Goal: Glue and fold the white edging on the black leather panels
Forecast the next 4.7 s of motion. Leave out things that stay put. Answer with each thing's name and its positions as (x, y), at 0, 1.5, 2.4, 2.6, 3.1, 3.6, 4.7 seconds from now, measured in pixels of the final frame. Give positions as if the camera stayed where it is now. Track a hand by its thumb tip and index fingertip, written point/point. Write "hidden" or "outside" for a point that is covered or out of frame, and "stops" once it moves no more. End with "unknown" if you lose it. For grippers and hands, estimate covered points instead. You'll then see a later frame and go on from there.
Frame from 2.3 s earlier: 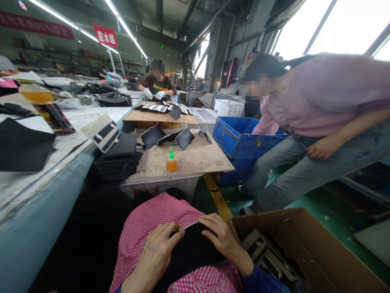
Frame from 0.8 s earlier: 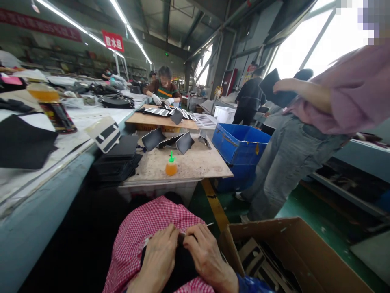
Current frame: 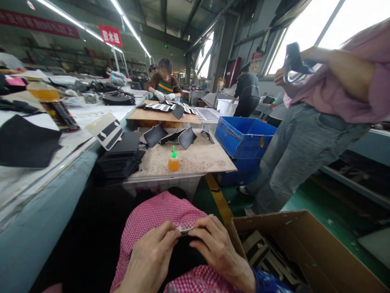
black leather panel with white edging: (184, 256) (187, 257) (185, 254) (180, 252) (175, 255) stops
left hand: (175, 235)/(181, 236) (168, 232)/(173, 231) (162, 233)/(175, 229) (156, 223)/(161, 214) (149, 235)/(138, 228) (165, 222)/(162, 231) (159, 222)/(165, 233)
right hand: (193, 237)/(190, 234) (181, 224)/(184, 223) (175, 224)/(178, 213) (174, 222)/(179, 198) (181, 219)/(180, 221) (181, 216)/(180, 220) (170, 216)/(175, 222)

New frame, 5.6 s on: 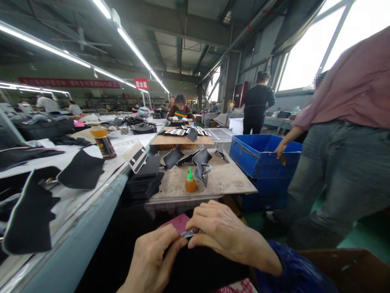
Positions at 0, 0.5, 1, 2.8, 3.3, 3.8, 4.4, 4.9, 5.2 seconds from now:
black leather panel with white edging: (198, 267) (194, 265) (180, 246) hidden hidden hidden hidden hidden hidden
black leather panel with white edging: (202, 173) (202, 173) (202, 173) (202, 170) (214, 162) (205, 192) (204, 240) (201, 247) (201, 249)
right hand: (187, 244)/(190, 233) (178, 256)/(183, 241) (182, 217)/(190, 226) (202, 178)/(205, 175) (216, 162)/(217, 162) (234, 184)/(227, 185) (230, 218)/(221, 216) (231, 222)/(221, 221) (232, 219)/(220, 221)

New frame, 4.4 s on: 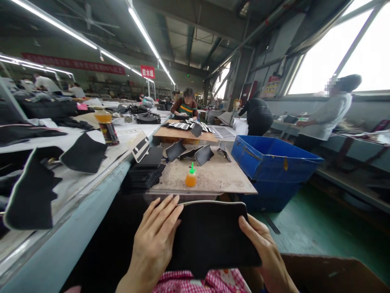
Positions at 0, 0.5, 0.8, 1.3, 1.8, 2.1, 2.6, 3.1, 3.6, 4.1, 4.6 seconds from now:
black leather panel with white edging: (210, 236) (206, 242) (206, 244) (194, 244) (188, 242) (187, 245) (200, 260) (193, 239) (204, 242) stops
amber glue bottle with green nozzle: (191, 179) (191, 179) (191, 179) (191, 179) (191, 177) (202, 177) (246, 224) (249, 233) (256, 252) (241, 250) (237, 250)
left hand: (175, 217)/(183, 206) (178, 225)/(180, 231) (179, 235)/(182, 234) (180, 245)/(187, 226) (175, 246)/(176, 229) (178, 249)/(184, 230) (186, 266)/(196, 241) (188, 247)/(195, 237) (197, 251)/(202, 251) (196, 250)/(202, 253) (197, 250)/(203, 256)
right hand: (237, 217)/(226, 214) (236, 220)/(224, 218) (237, 218)/(224, 218) (215, 200)/(204, 204) (188, 178)/(191, 174) (199, 175)/(199, 173) (249, 224)/(245, 213) (252, 234)/(248, 220) (255, 252)/(260, 234) (236, 255)/(243, 233) (230, 254)/(234, 230)

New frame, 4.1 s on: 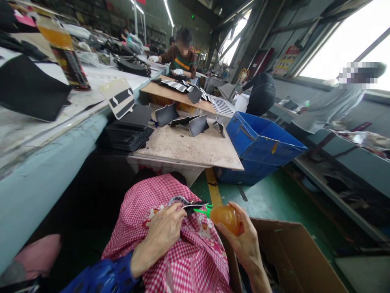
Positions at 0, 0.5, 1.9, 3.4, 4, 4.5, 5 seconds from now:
black leather panel with white edging: (190, 209) (190, 209) (190, 212) (188, 209) (190, 209) (188, 206) (172, 207)
amber glue bottle with green nozzle: (225, 219) (222, 220) (221, 210) (219, 219) (222, 219) (215, 220) (224, 208)
left hand: (180, 215)/(186, 217) (181, 215)/(186, 219) (184, 219)/(190, 222) (166, 226)/(184, 217) (170, 229)/(186, 217) (170, 218)/(183, 213) (163, 207)/(170, 202)
right hand: (219, 222)/(228, 204) (215, 222)/(222, 203) (213, 213)/(216, 194) (212, 221)/(219, 199) (213, 219)/(220, 199) (207, 221)/(213, 199) (208, 210)/(214, 189)

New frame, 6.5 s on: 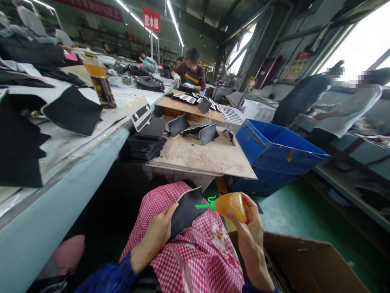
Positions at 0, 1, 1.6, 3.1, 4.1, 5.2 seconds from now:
black leather panel with white edging: (185, 212) (186, 214) (193, 211) (197, 213) stops
amber glue bottle with green nozzle: (231, 207) (228, 203) (220, 214) (226, 216) (224, 216) (240, 212)
left hand: (166, 219)/(176, 205) (168, 219)/(182, 214) (176, 229)/(189, 222) (178, 228)/(190, 224) (184, 227)/(186, 215) (186, 228)/(187, 215)
right hand: (229, 207)/(240, 195) (227, 205)/(237, 192) (211, 219)/(224, 198) (220, 219)/(231, 201) (221, 217)/(229, 201) (237, 213)/(247, 201)

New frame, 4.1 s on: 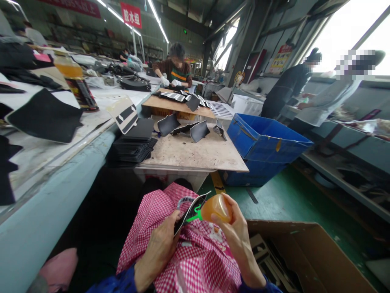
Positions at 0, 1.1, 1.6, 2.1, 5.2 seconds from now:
black leather panel with white edging: (190, 212) (191, 211) (194, 214) (201, 215) (167, 149)
amber glue bottle with green nozzle: (217, 210) (232, 205) (234, 198) (254, 200) (226, 154)
right hand: (213, 212)/(221, 195) (228, 206)/(238, 193) (229, 196)/(241, 188) (257, 197)/(257, 193) (190, 138)/(190, 133)

